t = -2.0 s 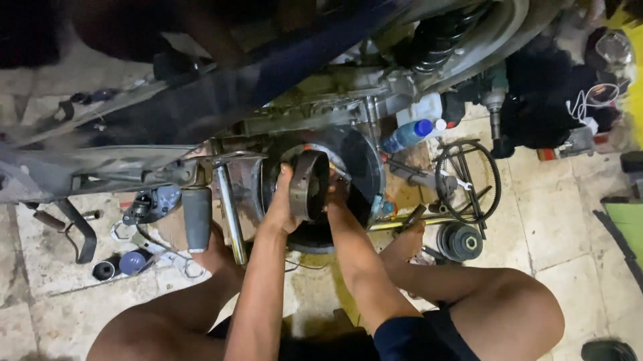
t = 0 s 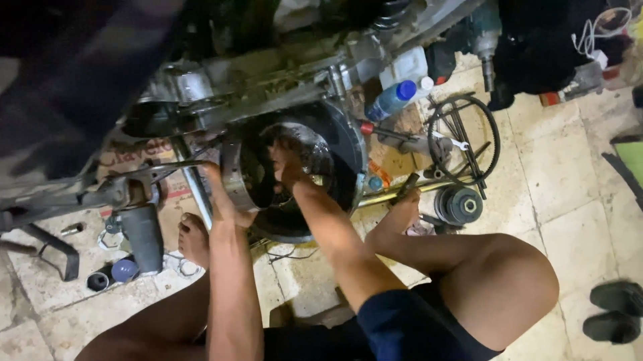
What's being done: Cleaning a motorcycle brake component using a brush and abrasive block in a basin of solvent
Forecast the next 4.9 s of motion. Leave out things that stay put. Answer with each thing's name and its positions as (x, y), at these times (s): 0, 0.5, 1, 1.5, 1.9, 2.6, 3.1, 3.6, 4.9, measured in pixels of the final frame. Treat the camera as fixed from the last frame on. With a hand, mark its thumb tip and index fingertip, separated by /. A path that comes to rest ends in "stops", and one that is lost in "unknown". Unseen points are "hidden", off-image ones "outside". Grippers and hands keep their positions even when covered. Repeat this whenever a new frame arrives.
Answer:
round metal brake drum: (246, 175) (253, 179) (272, 174) (304, 168) (296, 186) (299, 200) (313, 215) (309, 217) (325, 207)
small abrasive piece: hidden hidden (303, 147) (331, 158) (324, 151) (331, 129) (317, 204) (305, 225) (326, 168)
left hand: (200, 157)/(251, 150) (206, 166)/(264, 150) (246, 160)/(265, 144) (277, 147)/(290, 143) (279, 176)/(292, 147) (284, 177)/(308, 166) (300, 175)/(303, 158) (295, 187)/(297, 163) (346, 215)/(326, 210)
right hand: (275, 156)/(276, 139) (263, 167)/(265, 151) (294, 138)/(289, 136) (318, 158)/(321, 132) (331, 139)/(317, 154) (334, 135)/(337, 127) (312, 208)/(325, 212) (307, 235)/(316, 239) (327, 176)/(336, 166)

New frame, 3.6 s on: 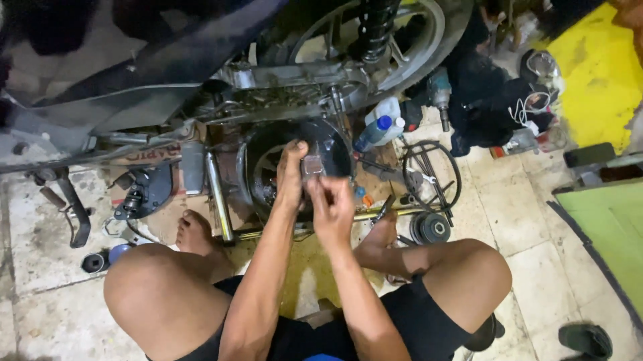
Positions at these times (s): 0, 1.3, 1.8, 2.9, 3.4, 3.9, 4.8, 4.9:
round metal brake drum: (312, 176) (329, 155) (337, 159) (321, 168) (327, 169) (319, 165) (331, 173) (327, 178)
small abrasive piece: (313, 166) (334, 121) (341, 130) (331, 149) (340, 137) (324, 152) (338, 135) (329, 153)
left hand: (309, 143)/(307, 140) (343, 169)/(328, 164) (352, 168)/(340, 160) (323, 144)/(312, 146) (331, 143)/(311, 142) (317, 147)/(305, 144) (333, 156)/(325, 157) (332, 156)/(326, 156)
right hand: (314, 174)/(320, 180) (335, 125)/(340, 123) (349, 129)/(331, 127) (329, 162)/(330, 142) (341, 143)/(343, 124) (322, 167)/(324, 146) (339, 143)/(336, 126) (333, 154)/(324, 135)

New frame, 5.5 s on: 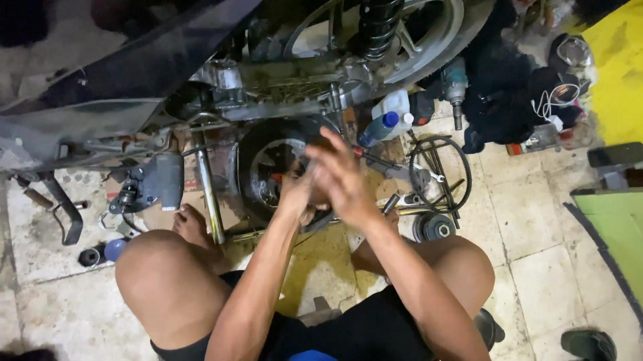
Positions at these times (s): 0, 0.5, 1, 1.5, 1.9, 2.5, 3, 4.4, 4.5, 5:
small abrasive piece: (316, 160) (304, 175) (322, 153) (304, 181) (317, 169) (313, 172) (328, 160) (320, 170) (316, 181) (327, 152)
right hand: (321, 168)/(310, 149) (310, 182)/(300, 164) (320, 163)/(310, 149) (314, 185)/(304, 169) (318, 173)/(309, 158) (318, 175)/(309, 158) (330, 164)/(320, 154) (321, 173)/(329, 182) (317, 181)/(325, 189) (330, 155)/(338, 164)

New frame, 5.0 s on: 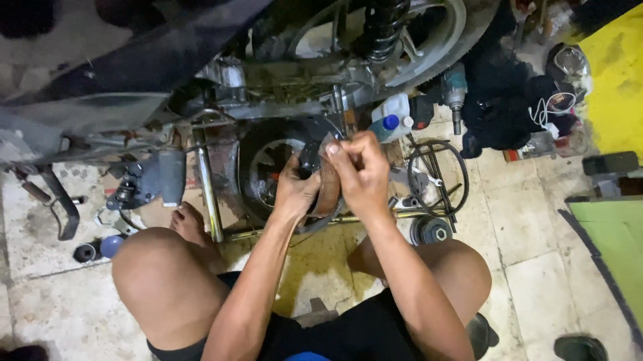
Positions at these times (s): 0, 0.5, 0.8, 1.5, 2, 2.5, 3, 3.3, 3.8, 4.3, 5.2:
round metal brake drum: (321, 185) (315, 176) (315, 184) (316, 187) (312, 186) (313, 183) (310, 177) (308, 176) (314, 178) (353, 158) (309, 156)
small abrasive piece: (329, 146) (318, 172) (319, 173) (324, 161) (317, 184) (316, 146) (310, 184) (309, 181) (317, 151) (376, 116) (315, 165)
left hand: (326, 164)/(319, 150) (321, 161)/(316, 155) (318, 161)/(316, 160) (312, 150)/(315, 162) (311, 150)/(312, 162) (309, 145)/(309, 155) (307, 155)/(309, 165) (303, 152)/(306, 164) (311, 152)/(313, 160) (371, 211)/(331, 110) (317, 205)/(313, 122)
right hand: (332, 149)/(340, 159) (323, 170)/(333, 176) (323, 174)/(332, 181) (322, 169)/(330, 178) (319, 178)/(328, 184) (322, 148)/(328, 154) (313, 179)/(322, 187) (315, 178)/(325, 186) (318, 165)/(327, 169) (375, 136)/(354, 107) (322, 165)/(302, 128)

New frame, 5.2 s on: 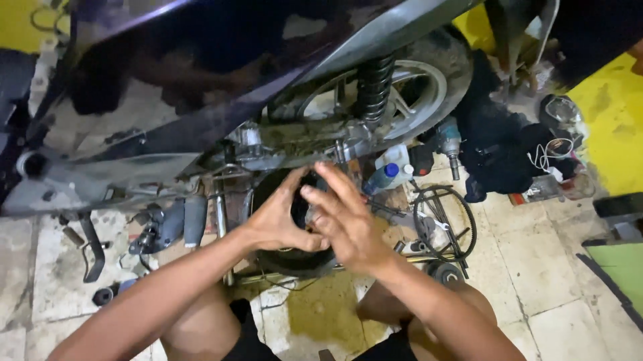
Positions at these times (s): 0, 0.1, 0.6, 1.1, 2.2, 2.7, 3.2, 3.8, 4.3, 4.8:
round metal brake drum: (311, 205) (315, 206) (308, 209) (313, 202) (317, 207) (322, 207) (322, 214) (317, 205) (327, 209) (326, 202)
small abrasive piece: (313, 211) (329, 186) (317, 207) (325, 183) (361, 187) (339, 223) (339, 203) (334, 193) (342, 213) (331, 211)
left hand: (319, 247)/(315, 175) (318, 249)/(316, 175) (317, 251)/(311, 170) (324, 242)/(313, 158) (327, 255)/(315, 164) (329, 254)/(318, 162) (325, 258)/(327, 170) (324, 247)/(318, 161) (331, 254)/(326, 167) (336, 252)/(325, 155)
right hand: (319, 210)/(304, 181) (329, 191)/(315, 162) (322, 204)/(310, 174) (327, 194)/(318, 166) (361, 182)/(339, 176) (341, 226)/(346, 216) (337, 205)/(341, 200) (333, 200)/(338, 194) (334, 209)/(333, 159) (323, 211)/(338, 155)

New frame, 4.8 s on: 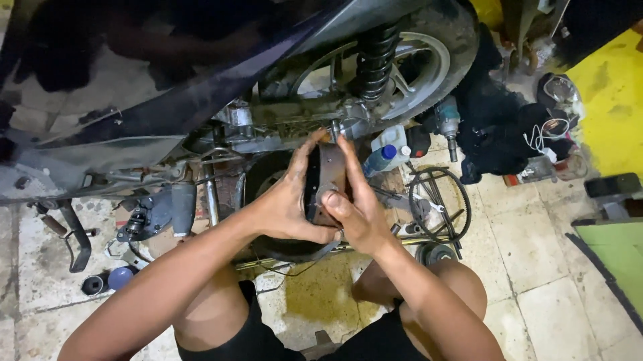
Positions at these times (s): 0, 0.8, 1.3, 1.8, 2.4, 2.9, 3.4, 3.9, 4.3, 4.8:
round metal brake drum: (327, 185) (320, 189) (320, 184) (322, 155) (345, 163) (347, 169) (351, 159) stops
small abrasive piece: (333, 194) (336, 165) (327, 176) (358, 163) (374, 176) (372, 178) (374, 169) (372, 167) (361, 174) (361, 171)
left hand: (337, 237)/(325, 132) (322, 232)/(335, 145) (327, 228)/(332, 141) (348, 184)/(301, 134) (335, 179)/(323, 152) (332, 178)/(327, 164) (333, 176)/(322, 150) (330, 168)/(322, 143) (329, 166)/(328, 146) (330, 167)/(326, 151)
right hand: (324, 194)/(339, 132) (338, 183)/(336, 175) (334, 174)/(333, 167) (364, 167)/(363, 162) (365, 177)/(373, 177) (362, 178)/(369, 179) (365, 166)/(373, 169) (367, 164)/(373, 168) (363, 163)/(370, 170) (366, 163)/(368, 170)

